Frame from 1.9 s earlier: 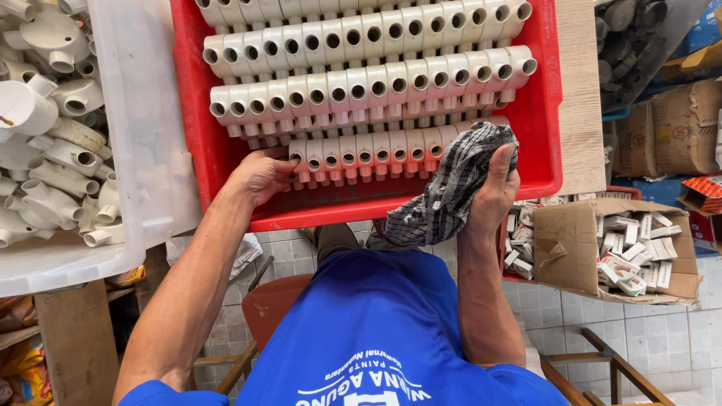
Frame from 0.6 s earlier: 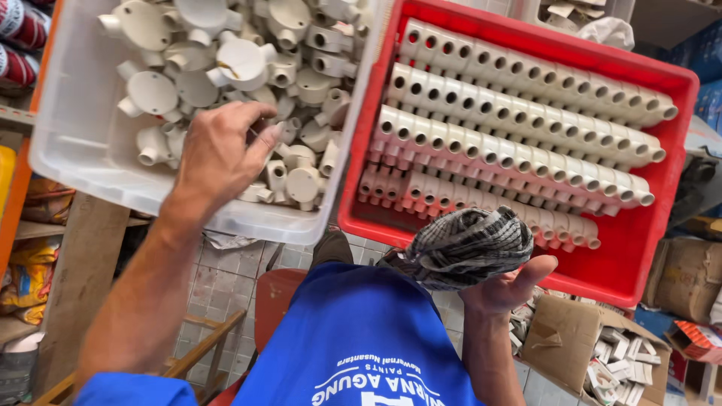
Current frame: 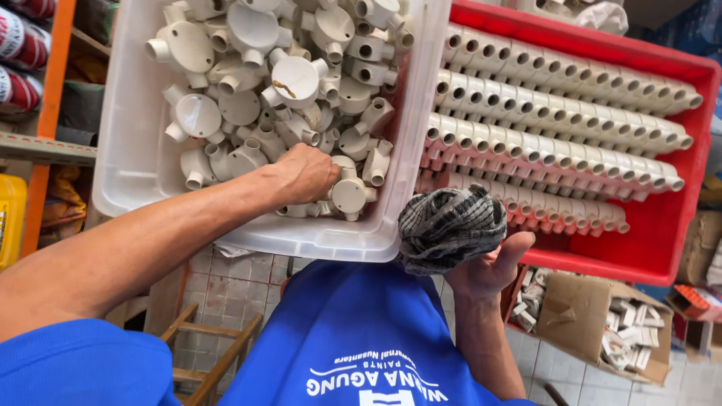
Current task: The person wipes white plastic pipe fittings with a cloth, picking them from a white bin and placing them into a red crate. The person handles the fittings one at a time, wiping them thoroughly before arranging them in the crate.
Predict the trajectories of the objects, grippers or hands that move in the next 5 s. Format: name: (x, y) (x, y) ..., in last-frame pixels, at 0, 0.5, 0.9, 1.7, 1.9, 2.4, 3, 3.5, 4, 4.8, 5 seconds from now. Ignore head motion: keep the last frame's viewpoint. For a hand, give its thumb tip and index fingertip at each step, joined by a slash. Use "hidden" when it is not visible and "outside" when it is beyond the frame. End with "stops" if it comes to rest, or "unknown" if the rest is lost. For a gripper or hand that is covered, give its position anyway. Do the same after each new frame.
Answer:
grey checked cloth: (451, 228) (446, 223) (509, 195) (594, 226) (588, 239) (610, 245) (609, 253) (607, 239) (575, 234) (550, 235) (557, 242)
white plastic pipe fitting: (317, 194) (372, 192) (467, 222) (556, 243) (577, 230) (590, 263) (593, 249) (586, 251) (558, 221) (537, 227) (535, 221)
left hand: (332, 195)/(324, 183) (344, 203)/(362, 179) (476, 275)/(474, 195) (578, 268)/(552, 212) (574, 216)/(587, 210) (627, 307)/(604, 255) (616, 257)/(596, 245) (611, 279)/(602, 245) (575, 247)/(564, 221) (531, 217)/(537, 194) (563, 247)/(522, 197)
right hand: (519, 249)/(479, 199) (481, 269)/(446, 253) (516, 216)/(498, 211) (603, 252)/(578, 240) (578, 293)/(566, 279) (601, 275)/(591, 253) (598, 278)/(590, 264) (621, 246)/(593, 241) (569, 254)/(566, 231) (531, 259)/(545, 256) (543, 256)/(554, 262)

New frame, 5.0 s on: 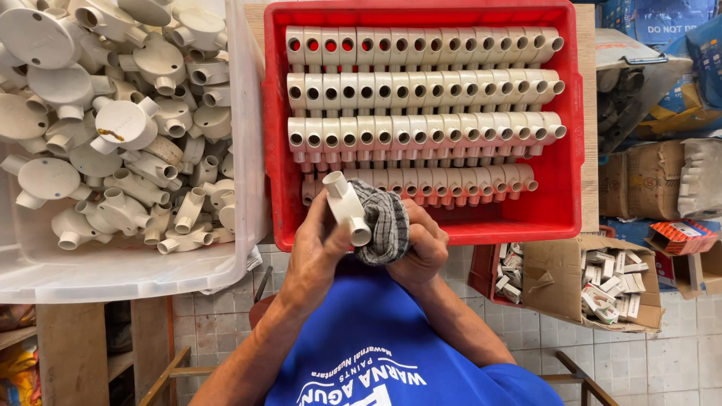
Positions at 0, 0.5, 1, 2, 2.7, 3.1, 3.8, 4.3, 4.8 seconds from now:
grey checked cloth: (381, 223) (382, 225) (400, 225) (443, 213) (415, 206) (329, 202) (269, 209) (351, 205) (423, 211)
white plastic pipe fitting: (346, 209) (346, 233) (361, 218) (336, 183) stops
white plastic pipe fitting: (228, 217) (228, 217) (228, 217) (228, 217) (228, 217) (226, 218) (216, 211) (315, 220) (386, 219)
left hand: (352, 233)/(348, 185) (356, 287)/(353, 203) (336, 224)/(340, 200) (344, 205)/(333, 188) (287, 206)/(280, 182) (217, 231)/(217, 213) (210, 233)/(200, 203) (296, 290)/(300, 190) (396, 239)/(404, 198)
right hand: (367, 242)/(385, 244) (371, 253)/(381, 243) (391, 235)/(405, 236) (435, 196)/(453, 199) (451, 206)/(432, 188) (382, 202)/(351, 168) (304, 236)/(278, 199) (330, 257)/(344, 199) (433, 209)/(422, 192)

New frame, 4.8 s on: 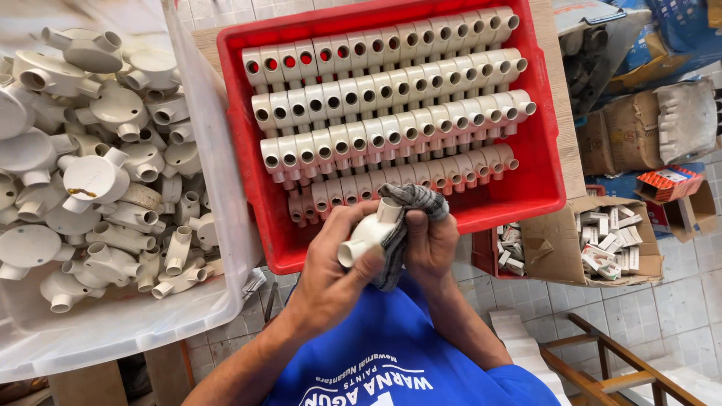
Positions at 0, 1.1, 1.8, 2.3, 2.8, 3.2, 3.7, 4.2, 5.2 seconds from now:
grey checked cloth: (406, 220) (382, 231) (386, 239) (383, 251) (389, 243) (358, 289) (388, 240) (379, 255) (364, 258)
white plastic pipe fitting: (370, 236) (355, 224) (349, 237) (337, 247) (342, 275) (310, 306) (336, 267) (322, 223) (329, 226)
left hand: (379, 259)/(384, 213) (375, 240)/(360, 200) (363, 241)/(353, 213) (352, 205)/(350, 200) (352, 243)/(350, 181) (360, 260)/(372, 214) (367, 256)/(358, 203) (275, 198)/(305, 201) (294, 208)/(327, 206)
right hand: (415, 217)/(402, 200) (373, 253)/(375, 239) (365, 275)/(365, 259) (376, 273)/(383, 277) (362, 270)/(371, 256) (358, 305)/(352, 296) (360, 258)/(372, 245) (359, 270)/(367, 257) (363, 258)/(368, 263)

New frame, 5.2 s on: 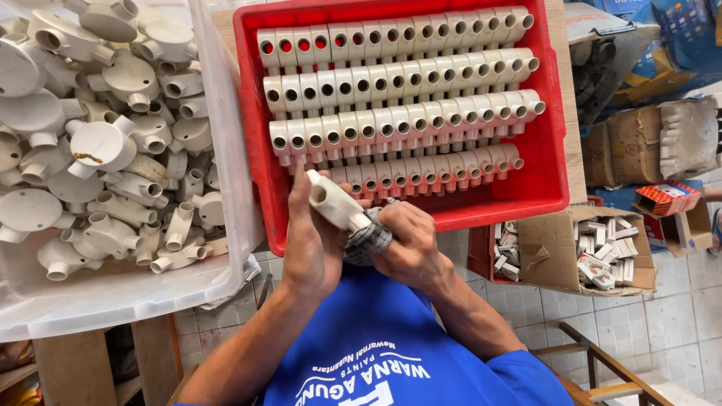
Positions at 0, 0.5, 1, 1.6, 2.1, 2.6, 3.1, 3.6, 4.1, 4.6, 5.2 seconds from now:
grey checked cloth: (368, 237) (396, 262) (402, 207) (391, 202) (421, 217) (422, 227) (422, 224) (416, 222) (415, 211) (392, 211) (345, 233)
white plastic pipe fitting: (335, 203) (309, 190) (390, 261) (382, 238) (393, 252) (310, 196) (310, 187) (308, 188) (306, 184) (308, 178) (308, 178)
left hand: (302, 181)/(333, 185) (291, 204)/(289, 139) (424, 290)/(409, 251) (414, 267)/(381, 215) (396, 261)/(383, 222) (307, 179)/(312, 195) (310, 182)/(314, 185) (306, 182)/(310, 185) (308, 184)/(307, 183) (186, 205)/(183, 191) (199, 228)/(199, 221)
right hand: (367, 236)/(371, 242) (377, 279)/(397, 270) (444, 200)/(406, 231) (410, 220)/(381, 241) (414, 219)/(418, 241) (443, 189)/(430, 222) (438, 188)/(425, 218) (440, 188)/(419, 207) (441, 192)/(423, 197) (439, 209)/(417, 199) (396, 232)/(360, 217)

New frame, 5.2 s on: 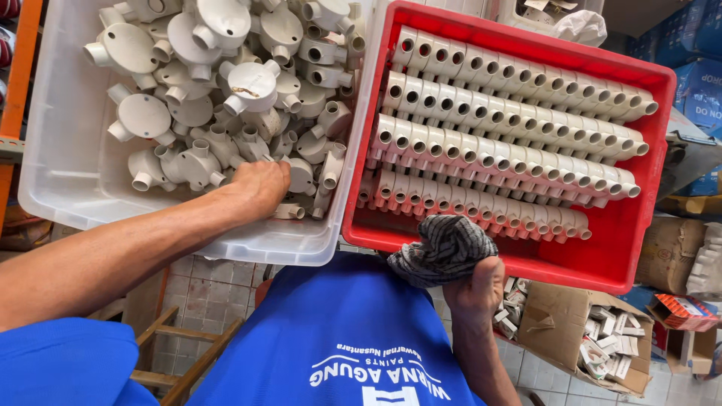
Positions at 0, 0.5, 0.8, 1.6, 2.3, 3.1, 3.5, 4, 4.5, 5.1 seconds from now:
grey checked cloth: (443, 249) (443, 253) (430, 238) (473, 263) (501, 277) (474, 256) (501, 240) (496, 262) (507, 251) (501, 235)
white plastic pipe fitting: (262, 186) (263, 185) (397, 222) (477, 235) (471, 253) (450, 223) (470, 257) (446, 281) (471, 237) (474, 227)
left hand: (275, 191)/(276, 184) (280, 193)/(276, 161) (375, 236)/(375, 178) (472, 228)/(474, 218) (468, 213)/(480, 226) (429, 213)/(441, 193) (470, 257)/(489, 247) (440, 229)/(459, 276) (461, 243)/(479, 191) (491, 283)/(463, 212)
right hand: (498, 267)/(465, 240) (493, 272)/(449, 247) (440, 314)/(443, 241) (479, 281)/(483, 259) (473, 286)/(483, 279) (450, 276)/(457, 266) (472, 267)/(484, 249) (477, 301)/(476, 286) (493, 269)/(493, 259) (480, 247)/(493, 239)

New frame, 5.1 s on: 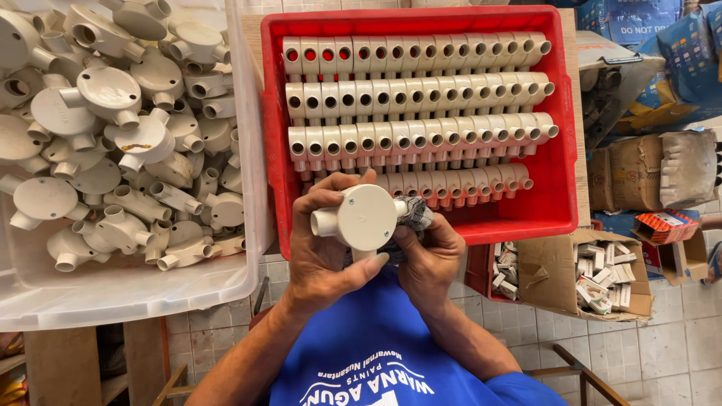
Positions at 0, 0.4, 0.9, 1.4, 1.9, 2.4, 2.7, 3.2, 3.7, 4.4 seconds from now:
grey checked cloth: (413, 214) (396, 240) (412, 217) (390, 247) (370, 227) (399, 230) (442, 225) stops
white plastic pipe fitting: (365, 217) (334, 234) (357, 242) (357, 265) (325, 220) (359, 212) (310, 199) (306, 192) stops
left hand: (388, 268)/(340, 207) (343, 241)/(321, 212) (386, 262)/(361, 208) (368, 318)/(365, 217) (274, 221)/(314, 202) (353, 233)/(336, 212) (321, 219)/(306, 217) (311, 209)/(306, 207) (318, 219)/(310, 209) (311, 222)/(313, 201)
right hand: (396, 232)/(407, 220) (369, 275)/(377, 257) (394, 228)/(406, 228) (363, 304)/(379, 244) (366, 246)/(365, 237) (399, 208)/(408, 208) (458, 194)/(464, 200) (455, 195)/(461, 203) (455, 196)/(460, 202) (451, 195)/(455, 201)

